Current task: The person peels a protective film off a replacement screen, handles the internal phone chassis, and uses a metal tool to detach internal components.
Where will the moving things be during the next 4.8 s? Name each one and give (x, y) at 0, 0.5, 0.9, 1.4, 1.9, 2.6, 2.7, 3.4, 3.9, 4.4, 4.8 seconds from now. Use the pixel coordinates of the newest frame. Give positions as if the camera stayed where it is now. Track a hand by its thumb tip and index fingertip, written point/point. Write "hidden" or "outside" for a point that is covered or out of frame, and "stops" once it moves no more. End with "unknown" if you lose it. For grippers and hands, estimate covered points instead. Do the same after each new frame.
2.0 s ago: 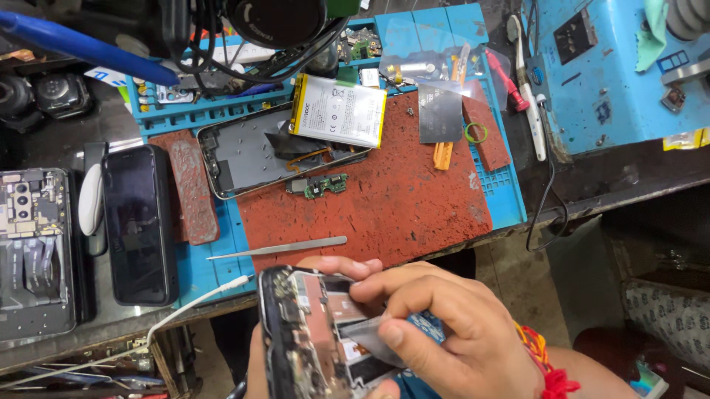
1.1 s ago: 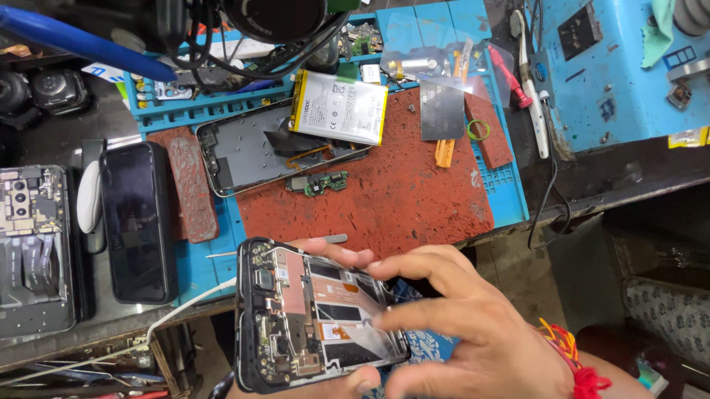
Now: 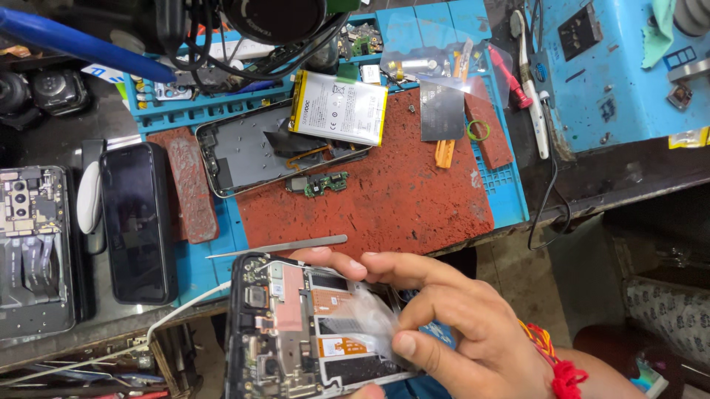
opened phone chassis with clear film and orange flex cable: (319, 330) (322, 331) (326, 330) (334, 333) (336, 331) (338, 312) (339, 311) (347, 309) (352, 310) stops
left hand: (377, 372)/(334, 258) (361, 369)/(331, 258) (365, 370)/(337, 257) (326, 290)/(352, 263) (323, 286)/(355, 261) (370, 382)/(348, 245) (366, 385)/(347, 245) (348, 393)/(376, 251) (358, 393)/(384, 258) (350, 390)/(382, 255) (354, 397)/(386, 257)
right hand: (400, 342)/(405, 337) (399, 329)/(405, 327) (399, 319)/(409, 322) (403, 310)/(407, 308) (390, 306)/(401, 293) (401, 312)/(374, 298) (401, 313)/(382, 300) (407, 385)/outside outside (401, 384)/(393, 377) (402, 386)/(395, 381)

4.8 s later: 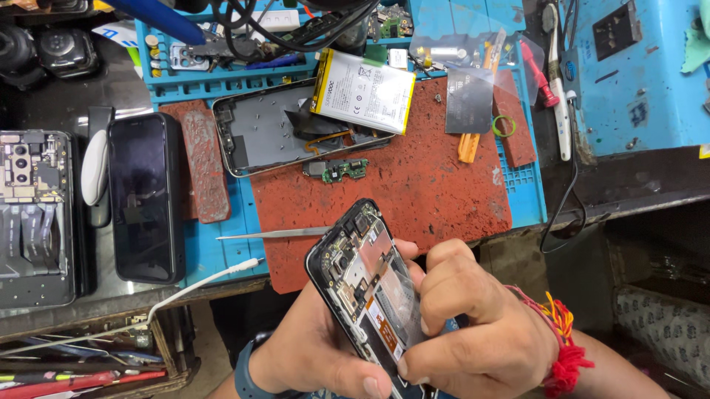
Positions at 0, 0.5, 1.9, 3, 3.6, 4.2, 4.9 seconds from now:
opened phone chassis with clear film and orange flex cable: (375, 296) (379, 301) (377, 327) (388, 334) (383, 332) (392, 337) (389, 333)
left hand: (378, 384)/(403, 246) (382, 383)/(406, 248) (353, 378)/(354, 322) (391, 385)/(397, 364) (372, 371)/(374, 339) (385, 382)/(391, 355) (379, 379)/(384, 350)
right hand: (420, 375)/(416, 371) (420, 371)/(417, 368) (412, 342)/(410, 324) (411, 349)/(404, 334) (417, 348)/(409, 330) (414, 347)/(405, 326) (414, 355)/(410, 332)

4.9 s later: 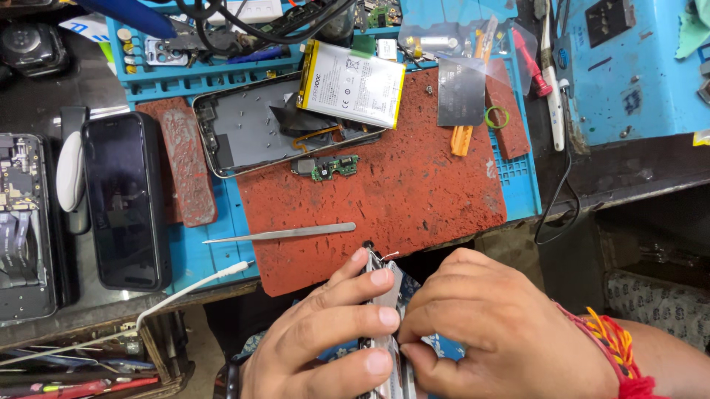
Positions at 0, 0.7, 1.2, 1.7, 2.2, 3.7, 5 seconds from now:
left hand: (376, 386)/(380, 359) (381, 395)/(385, 366) (375, 390)/(383, 365) (374, 386)/(377, 355) (377, 390)/(384, 360) (380, 395)/(385, 368) (387, 397)/(396, 373)

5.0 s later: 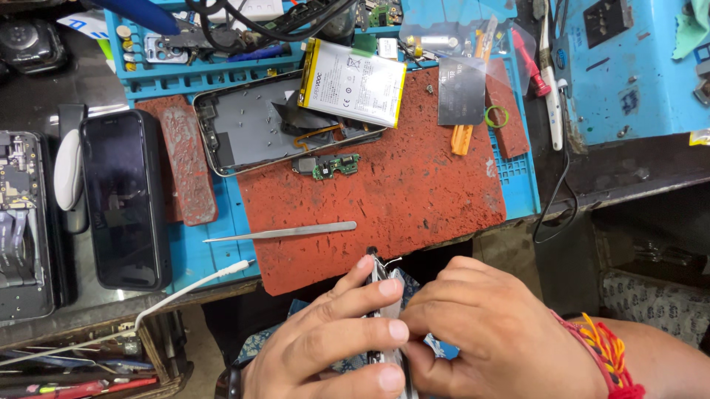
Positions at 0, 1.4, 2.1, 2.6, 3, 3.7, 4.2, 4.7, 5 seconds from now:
opened phone chassis with clear film and orange flex cable: (387, 348) (391, 352) (389, 353) (388, 352) (389, 352) (382, 350) (378, 351) (372, 354) (352, 363)
left hand: (387, 396)/(396, 372) outside/(406, 388) (399, 395)/(405, 391) outside/(384, 382) outside/(383, 379) outside/(363, 364) (366, 398)/(362, 353) (363, 392)/(360, 337) (340, 370)/(352, 306)
right hand: (407, 353)/(405, 328) (412, 349)/(412, 331) (412, 354)/(414, 338) (414, 350)/(415, 334) (417, 353)/(413, 336) (414, 361)/(408, 342) (414, 356)/(411, 342) (415, 351)/(409, 338) (429, 357)/(428, 337)

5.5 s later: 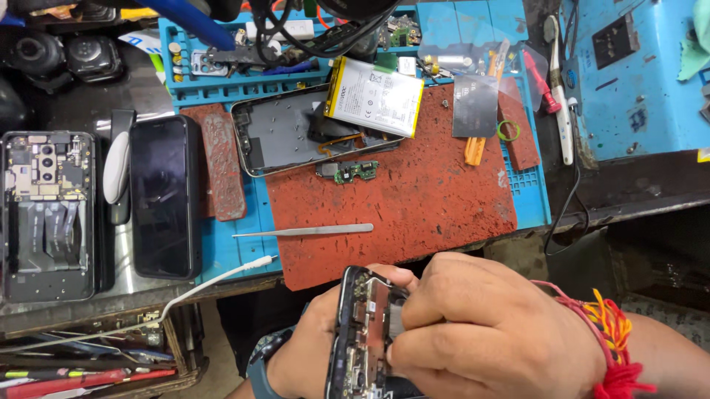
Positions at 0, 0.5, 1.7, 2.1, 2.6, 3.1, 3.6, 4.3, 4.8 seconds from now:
opened phone chassis with clear film and orange flex cable: (388, 341) (392, 338) (389, 294) (356, 255) (193, 289) (141, 336) (182, 316) (351, 266) (369, 276)
metal tweezers: (305, 231) (305, 231) (305, 231) (305, 231) (305, 231) (301, 228) (323, 222) (489, 110) (489, 110)
left hand: (393, 357)/(406, 279) (405, 357)/(412, 276) (391, 371)/(407, 236) (383, 321)/(368, 202) (194, 288)/(225, 233) (43, 348)/(65, 300) (52, 321)/(112, 267) (384, 300)/(342, 215) (386, 313)/(355, 238)
right hand: (404, 367)/(399, 358) (411, 367)/(399, 349) (437, 337)/(412, 321) (428, 305)/(423, 264) (432, 242)/(437, 205) (351, 235)/(353, 223) (368, 242)/(365, 226) (464, 210)/(468, 199) (391, 312)/(394, 298)

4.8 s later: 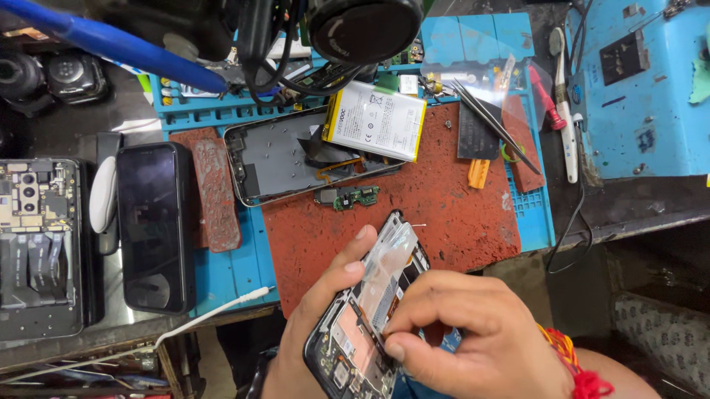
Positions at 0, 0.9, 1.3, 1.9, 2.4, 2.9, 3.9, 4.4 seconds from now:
opened phone chassis with clear film and orange flex cable: (371, 308) (360, 308) (360, 308) (362, 311) (369, 313) (365, 314) (370, 301) (381, 256)
left hand: (389, 346)/(356, 268) (386, 345)/(344, 264) (401, 346)/(350, 267) (393, 351)/(352, 274) (392, 343)/(360, 279) (406, 355)/(358, 279) (398, 358)/(362, 230) (296, 339)/(228, 266)
right hand: (395, 350)/(397, 333) (426, 307)/(430, 310) (431, 301)/(428, 301) (394, 354)/(400, 303) (407, 325)/(413, 309) (422, 311)/(424, 307) (440, 348)/(429, 224) (434, 289)/(417, 207)

